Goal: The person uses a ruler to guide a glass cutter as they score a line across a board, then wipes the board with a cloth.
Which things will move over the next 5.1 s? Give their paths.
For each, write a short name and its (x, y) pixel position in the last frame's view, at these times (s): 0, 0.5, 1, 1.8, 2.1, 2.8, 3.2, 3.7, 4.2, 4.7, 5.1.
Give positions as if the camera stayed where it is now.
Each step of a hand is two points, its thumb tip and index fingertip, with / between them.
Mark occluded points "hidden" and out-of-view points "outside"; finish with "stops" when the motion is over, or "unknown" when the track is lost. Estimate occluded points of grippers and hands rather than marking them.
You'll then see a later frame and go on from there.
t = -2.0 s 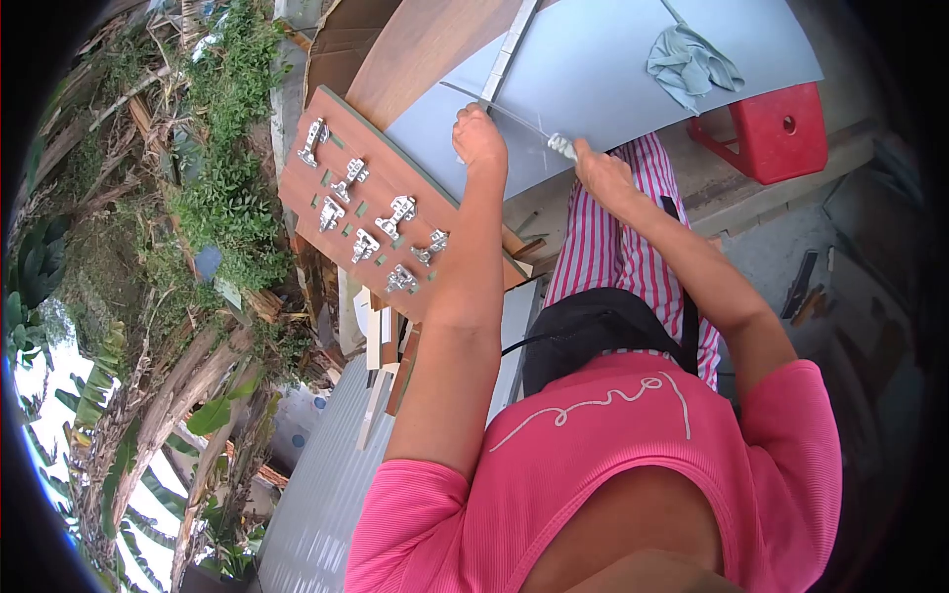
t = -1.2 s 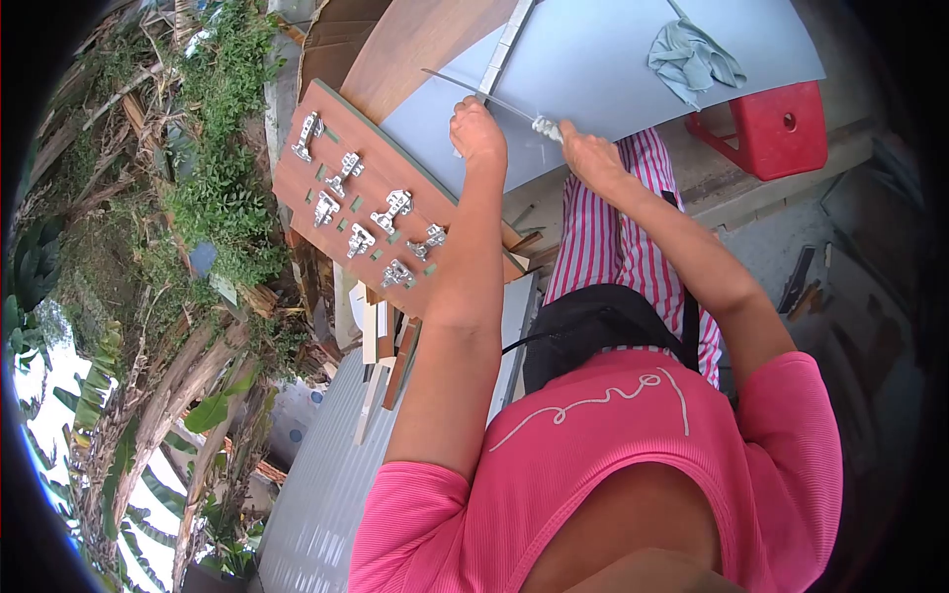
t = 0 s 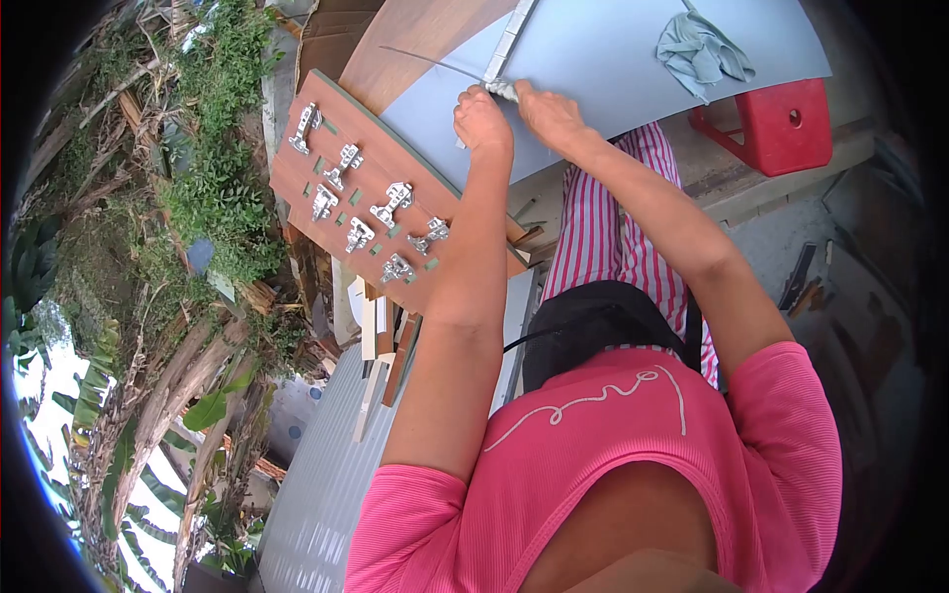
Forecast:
thin saw blade with cloth-wrapped handle: (474, 77) (483, 82) (509, 93) (494, 85) (517, 99) (528, 102) (505, 90) (520, 104) (534, 114) (541, 117) (515, 98)
right hand: (531, 101)/(529, 96) (539, 109)/(540, 107) (567, 122)/(565, 115) (555, 120)/(552, 115) (571, 139)/(569, 133) (586, 139)/(584, 133) (558, 132)/(555, 122) (572, 147)/(572, 138) (585, 157)/(585, 150) (593, 156)/(593, 149) (569, 136)/(567, 129)

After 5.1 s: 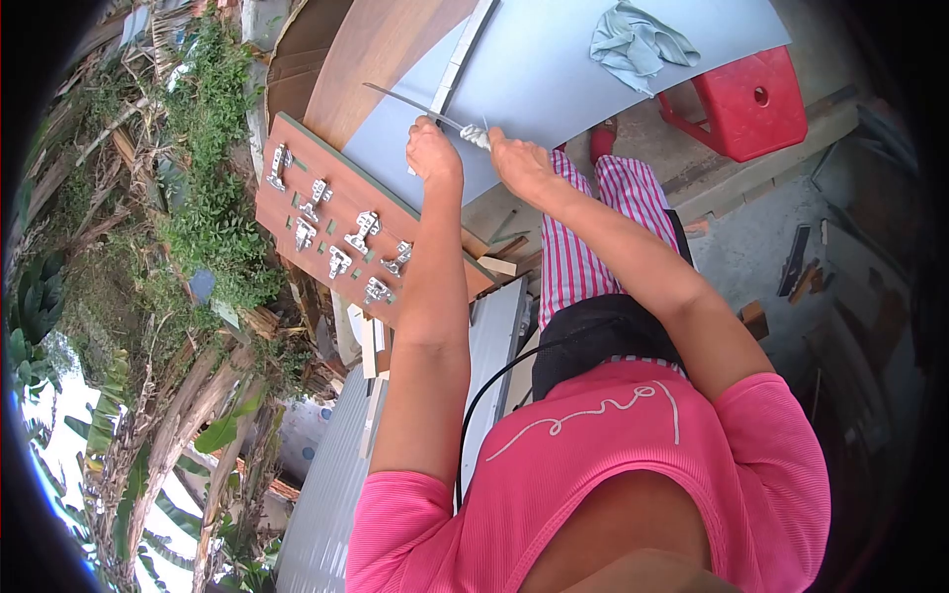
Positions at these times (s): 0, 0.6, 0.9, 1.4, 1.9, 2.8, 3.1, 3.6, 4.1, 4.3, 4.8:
thin saw blade with cloth-wrapped handle: (451, 123) (491, 145) (433, 114) (491, 147) (466, 132) (429, 117) (451, 121) (485, 102) (477, 102) (479, 101) (461, 94)
left hand: (430, 131)/(428, 129) (429, 131)/(428, 130) (428, 131)/(429, 129) (432, 131)/(428, 131) (427, 133)/(428, 130) (428, 132)/(426, 130) (426, 132)/(424, 130) (431, 121)/(421, 121) (406, 83)/(390, 86) stops
right hand: (507, 153)/(505, 145) (544, 175)/(544, 169) (489, 140)/(485, 133) (543, 178)/(543, 173) (520, 162)/(519, 155) (469, 150)/(478, 140) (485, 150)/(496, 136) (514, 132)/(528, 120) (515, 128)/(530, 119) (517, 126)/(532, 117) (504, 119)/(517, 108)

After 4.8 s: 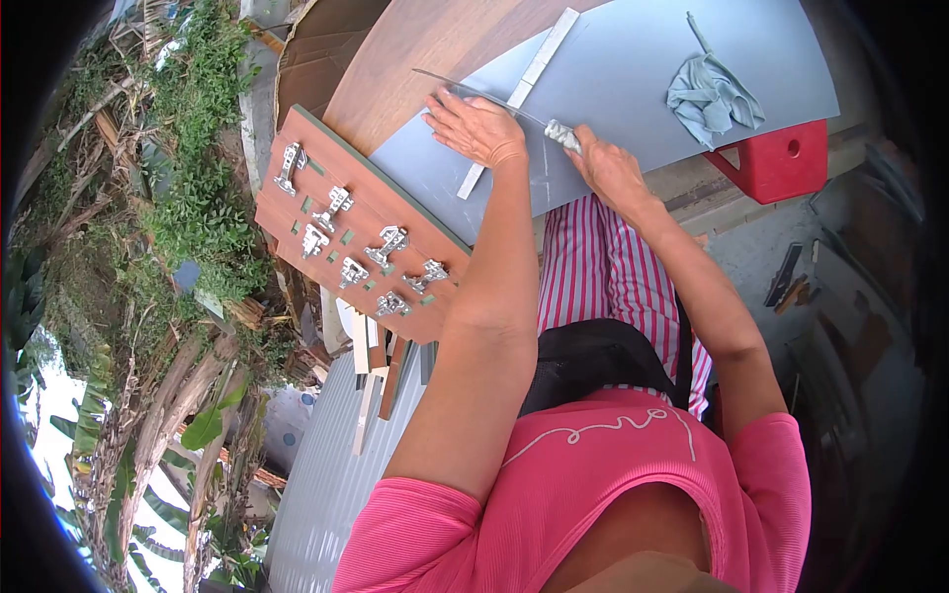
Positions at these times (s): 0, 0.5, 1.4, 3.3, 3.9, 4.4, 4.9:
thin saw blade with cloth-wrapped handle: (531, 119) (524, 115) (518, 114) hidden (543, 126) stops

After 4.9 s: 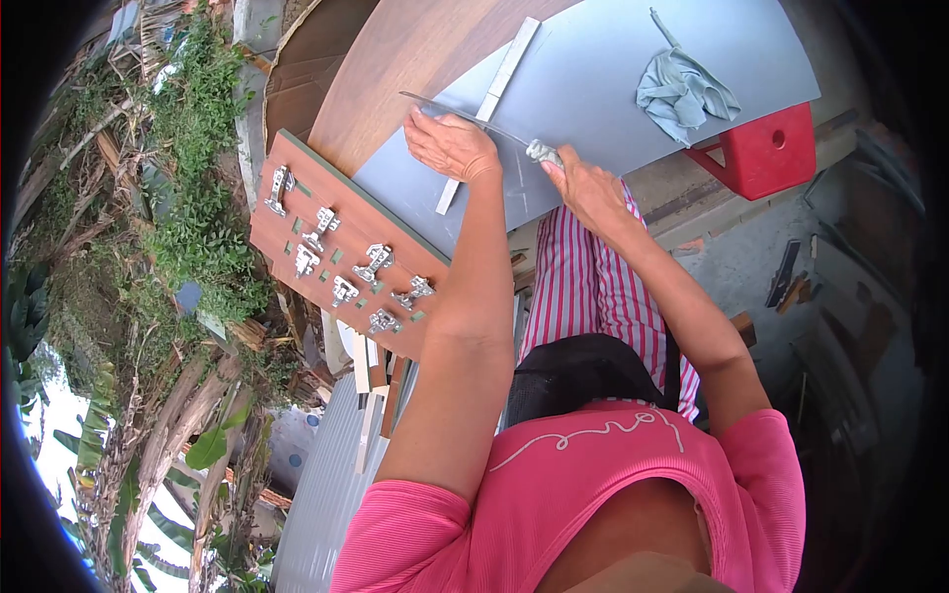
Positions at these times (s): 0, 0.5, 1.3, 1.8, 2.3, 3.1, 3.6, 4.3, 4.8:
thin saw blade with cloth-wrapped handle: (513, 138) (511, 137) (495, 128) (495, 129) (503, 132) (492, 128) (485, 127) (537, 150) (539, 154)
left hand: (439, 119)/(414, 110) (438, 119)/(413, 109) (441, 118)/(416, 110) (441, 119)/(415, 110) (440, 118)/(416, 109) (438, 119)/(414, 108) (436, 119)/(413, 109) (437, 119)/(424, 114) (439, 118)/(439, 122)
right hand: (545, 164)/(566, 163) (544, 160)/(564, 162) (530, 149)/(553, 152) (532, 151)/(554, 152) (538, 156)/(560, 155) (529, 151)/(550, 151) (525, 149)/(546, 149) (564, 173)/(584, 173) (568, 176)/(588, 177)

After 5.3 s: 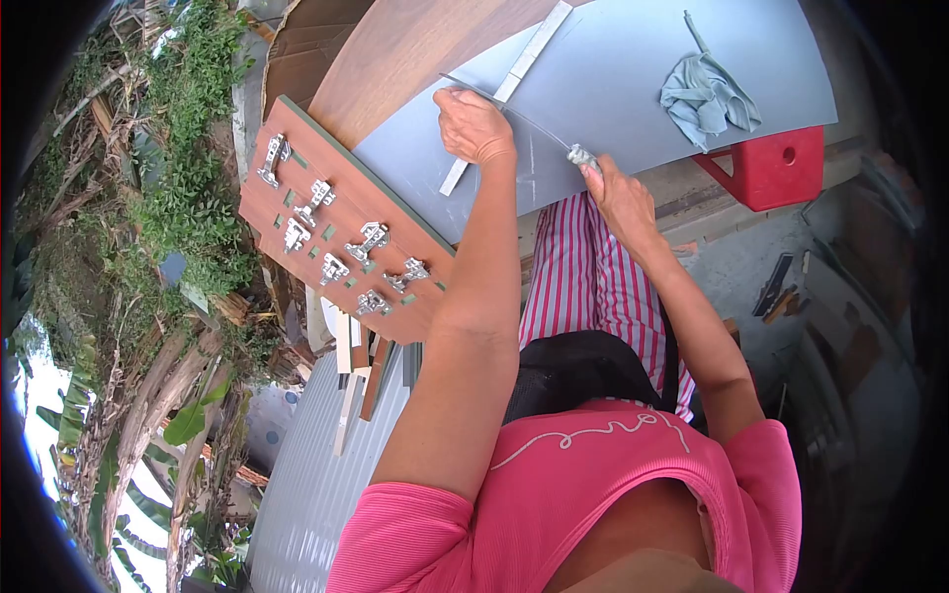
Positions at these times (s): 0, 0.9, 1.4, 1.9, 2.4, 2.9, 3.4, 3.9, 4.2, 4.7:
thin saw blade with cloth-wrapped handle: (553, 138) (552, 137) (538, 127) (538, 126) (535, 124) (528, 120) (514, 110) (521, 114) (542, 128) (539, 126)
right hand: (582, 166)/(600, 169) (580, 165)/(599, 164) (568, 156)/(588, 158) (567, 155)/(587, 154) (567, 153)/(588, 155) (562, 151)/(583, 151) (552, 142)/(573, 143) (557, 146)/(578, 146) (572, 157)/(592, 158) (570, 155)/(590, 156)

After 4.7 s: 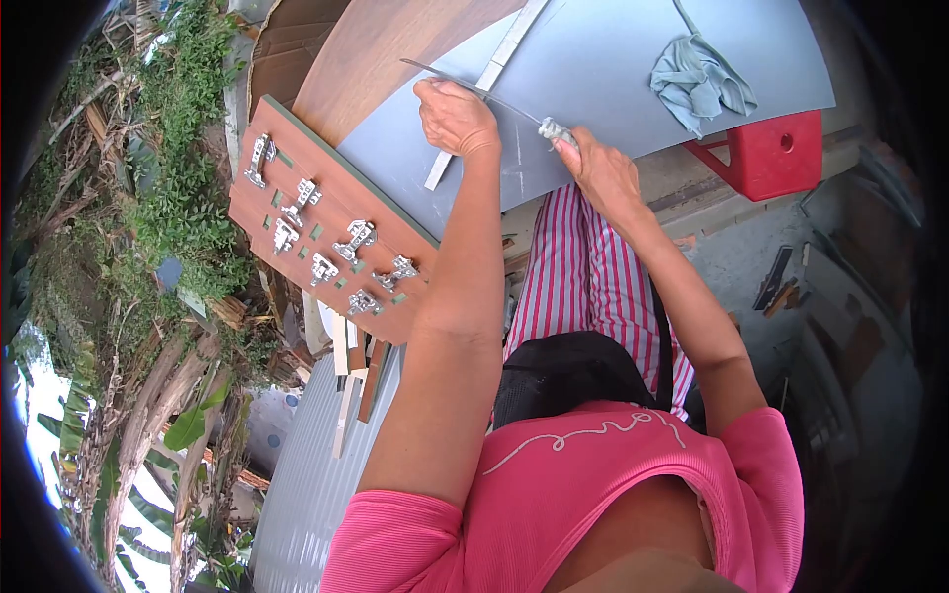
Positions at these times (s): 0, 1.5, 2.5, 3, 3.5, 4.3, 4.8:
thin saw blade with cloth-wrapped handle: (523, 114) (559, 105) (573, 117) (581, 124) (563, 112) (527, 83) (531, 84)
right hand: (556, 143)/(578, 144) (593, 139)/(607, 137) (599, 146)/(616, 146) (606, 153)/(622, 155) (590, 142)/(609, 144) (564, 115)/(584, 112) (568, 115)/(592, 114)

